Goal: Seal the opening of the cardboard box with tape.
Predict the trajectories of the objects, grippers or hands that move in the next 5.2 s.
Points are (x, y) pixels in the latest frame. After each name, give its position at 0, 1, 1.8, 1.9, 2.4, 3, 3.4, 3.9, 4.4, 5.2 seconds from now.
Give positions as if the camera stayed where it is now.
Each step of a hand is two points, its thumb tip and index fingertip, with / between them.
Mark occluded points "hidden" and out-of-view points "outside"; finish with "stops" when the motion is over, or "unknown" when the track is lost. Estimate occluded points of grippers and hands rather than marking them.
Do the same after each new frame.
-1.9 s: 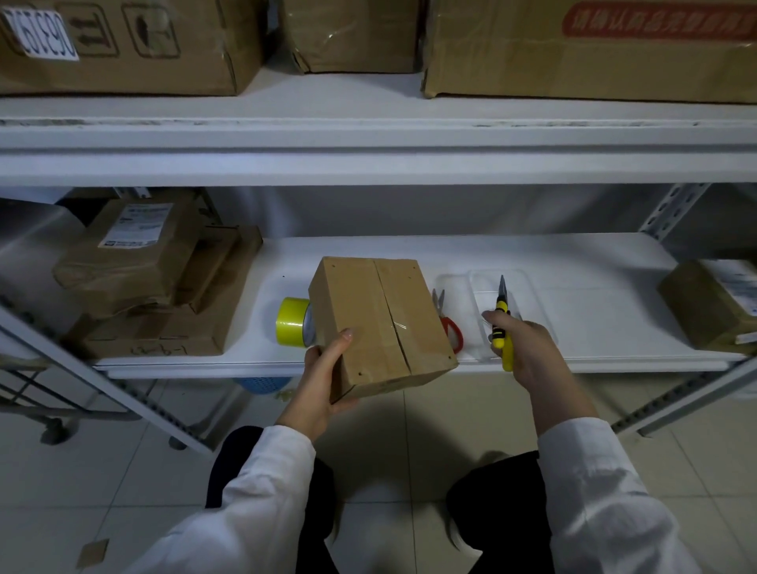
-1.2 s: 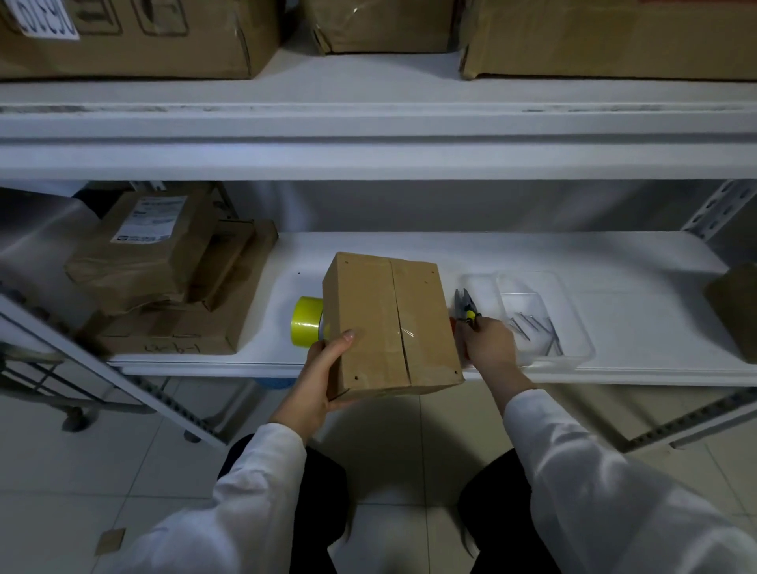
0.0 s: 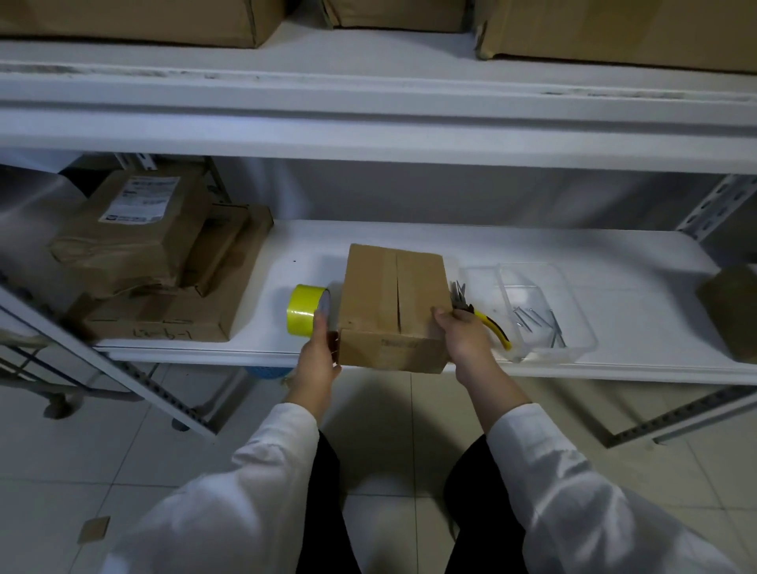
small brown cardboard box: (394, 308) (377, 313) stops
yellow tape roll: (307, 310) (297, 325) (298, 268) (312, 291) (335, 330) (339, 313) (350, 332) (360, 362) (329, 420) (335, 409)
left hand: (325, 305)/(347, 327) (297, 312)/(292, 335) (279, 269)/(291, 262) (294, 281)/(303, 289) (325, 354)/(336, 320) (323, 342)/(339, 316) (322, 359)/(331, 356) (372, 345)/(371, 379) (339, 385)/(342, 382) (317, 357)/(330, 389)
right hand: (437, 304)/(438, 308) (423, 314)/(423, 320) (404, 291)/(406, 280) (389, 277)/(376, 291) (367, 302)/(363, 290) (350, 334)/(354, 252) (373, 288)/(366, 279) (391, 274)/(385, 281) (333, 333)/(327, 335) (334, 326)/(324, 332)

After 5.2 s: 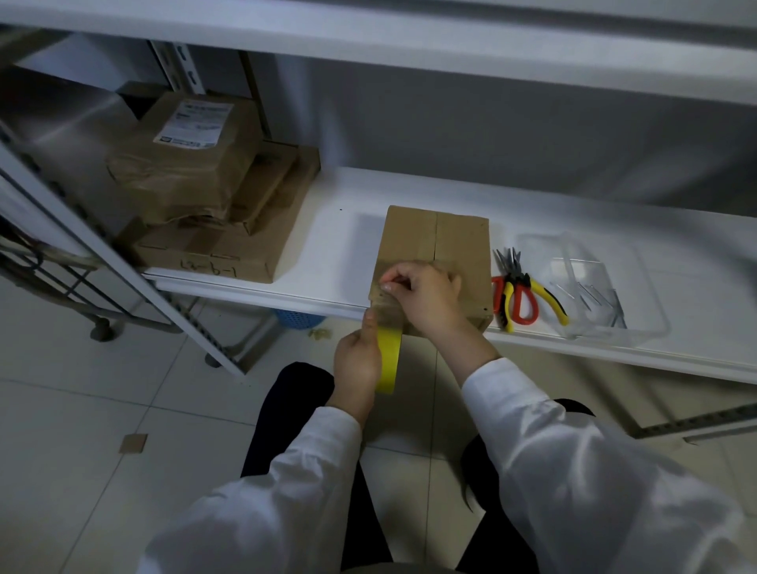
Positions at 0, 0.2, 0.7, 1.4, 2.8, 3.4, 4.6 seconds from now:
yellow-handled pliers: (519, 281) (519, 281) (519, 281) (519, 281) (519, 281) (520, 279) (533, 272)
red-handled scissors: (512, 286) (512, 286) (512, 286) (512, 286) (512, 286) (508, 276) (526, 251)
left hand: (366, 307)/(379, 340) (367, 308)/(369, 325) (374, 311)/(384, 320) (380, 309)/(389, 314) (401, 332)/(396, 317) (405, 327)/(394, 314) (406, 327)/(392, 316)
right hand: (386, 277)/(375, 282) (385, 281)/(378, 281) (388, 272)/(382, 250) (384, 294)/(390, 253) (376, 302)/(391, 251) (495, 305)/(495, 290) (548, 283)/(539, 278)

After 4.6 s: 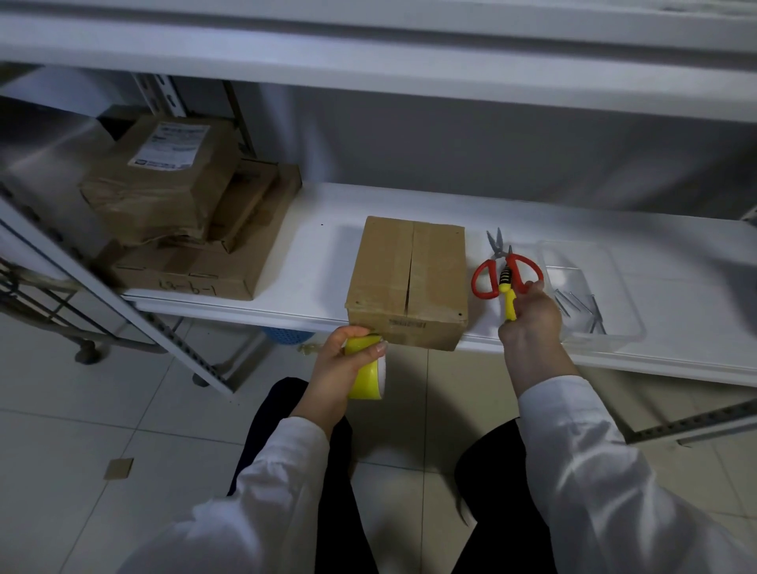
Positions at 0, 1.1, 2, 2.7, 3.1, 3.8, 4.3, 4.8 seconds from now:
yellow-handled pliers: (509, 281) (477, 302) stops
yellow tape roll: (367, 367) (361, 373) (359, 377) (361, 389) (367, 391) (367, 393) (362, 393) (351, 401)
red-handled scissors: (502, 260) (412, 274) (359, 280) (357, 281) (392, 312) (396, 360) (394, 352) (398, 368)
left hand: (383, 341)/(370, 329) (380, 345)/(363, 335) (367, 346)/(364, 340) (360, 346)/(362, 348) (358, 345)/(365, 354) (357, 349)/(364, 356) (354, 350)/(359, 358) (337, 361)/(340, 361)
right hand: (523, 291)/(516, 287) (417, 283)/(426, 261) (353, 314)/(380, 274) (350, 313)/(374, 273) (371, 336)/(403, 326) (384, 371)/(404, 360) (386, 375)/(423, 361) (389, 411)/(412, 365)

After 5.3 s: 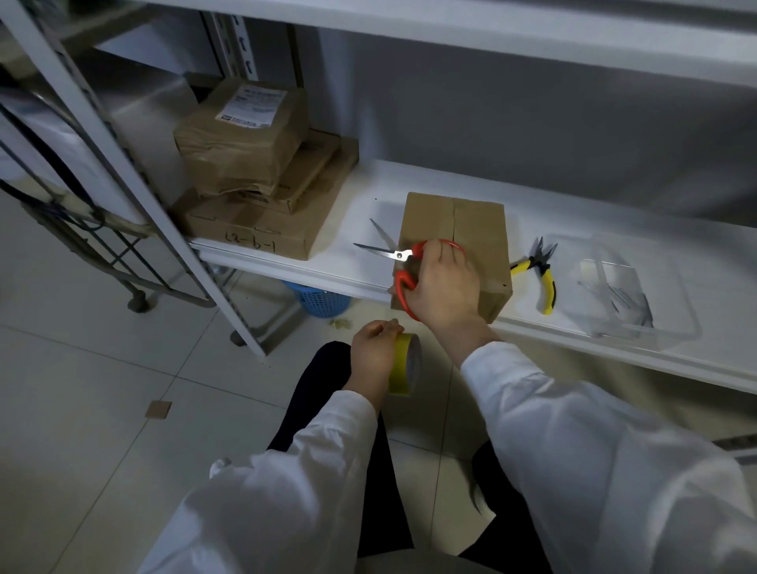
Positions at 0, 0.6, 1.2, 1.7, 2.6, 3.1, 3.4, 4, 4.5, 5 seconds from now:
yellow tape roll: (405, 363) (411, 361) (452, 352) (471, 343) (473, 337) (475, 339) (475, 338) (470, 343) (458, 349) (446, 359)
red-handled scissors: (406, 256) (417, 249) (526, 243) (507, 262) (511, 261) (521, 253) (503, 248) (472, 274) (467, 270) (460, 266)
left hand: (396, 324)/(397, 324) (406, 322)/(410, 325) (450, 309)/(454, 310) (477, 296)/(486, 304) (462, 283)/(457, 281) (464, 282)/(455, 280) (476, 291)/(461, 283) (481, 312)/(461, 305) (473, 318)/(470, 314) (459, 319)/(455, 324)
right hand: (396, 271)/(423, 246) (409, 278)/(427, 244) (482, 264)/(507, 258) (477, 287)/(493, 279) (482, 284)/(502, 274) (483, 268)/(510, 271) (473, 265)/(507, 258) (458, 294)/(479, 270) (463, 287)/(475, 266) (453, 280)/(470, 251)

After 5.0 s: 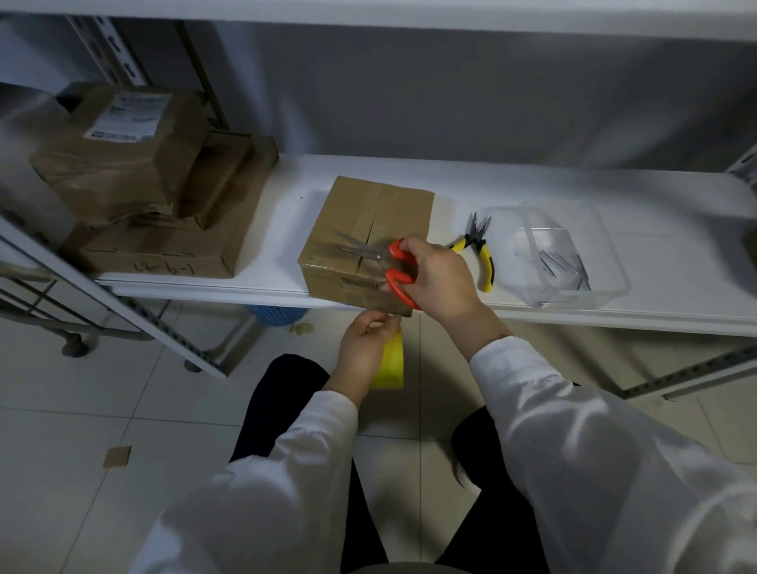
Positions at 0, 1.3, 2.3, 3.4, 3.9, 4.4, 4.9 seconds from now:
yellow tape roll: (389, 359) (388, 367) (368, 368) (361, 353) (380, 366) (351, 321) (386, 348)
red-handled scissors: (387, 260) (461, 327) (427, 317) (371, 275) (456, 205) (456, 232) (453, 246)
left hand: (397, 315)/(394, 321) (386, 310)/(395, 326) (358, 315)/(365, 326) (329, 304)/(347, 312) (362, 311)/(377, 321) (334, 267)/(356, 284) (371, 288)/(388, 301)
right hand: (381, 276)/(395, 243) (437, 341)/(481, 353) (401, 332)/(445, 334) (370, 284)/(381, 252) (438, 220)/(454, 210) (430, 248)/(440, 253) (417, 258)/(432, 263)

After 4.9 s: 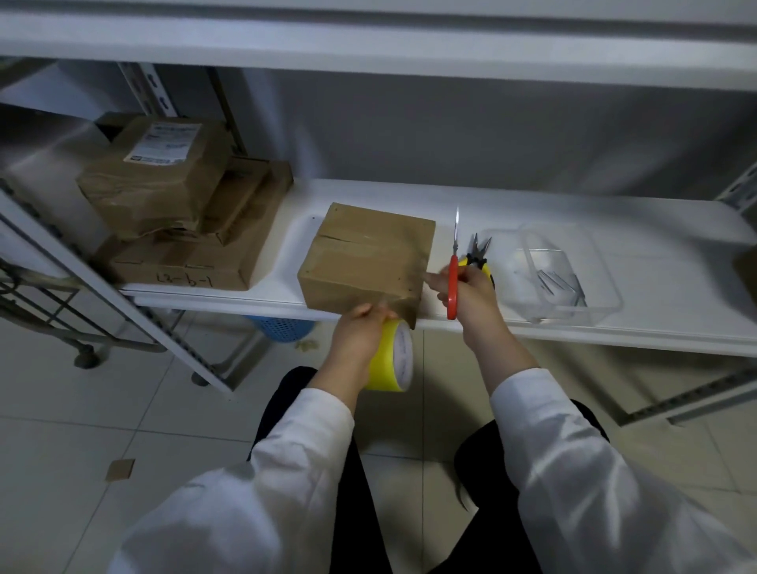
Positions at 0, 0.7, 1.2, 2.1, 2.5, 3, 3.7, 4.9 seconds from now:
yellow tape roll: (390, 356) (404, 338) (403, 337) (399, 345) (400, 342) (391, 346) (392, 356) (393, 360)
red-handled scissors: (454, 262) (453, 264) (434, 263) (433, 265) (429, 265) (428, 266) (429, 265) (468, 335)
left hand: (378, 300)/(393, 312) (397, 283)/(404, 298) (401, 287)/(401, 298) (396, 285)/(403, 300) (401, 315)/(405, 310) (413, 311)/(390, 308) (404, 319)/(386, 315) (388, 315)/(387, 318)
right hand: (420, 272)/(434, 277) (418, 271)/(435, 280) (402, 274)/(423, 283) (388, 280)/(422, 282) (390, 282)/(409, 290) (392, 280)/(412, 291) (396, 274)/(417, 292) (449, 354)/(470, 357)

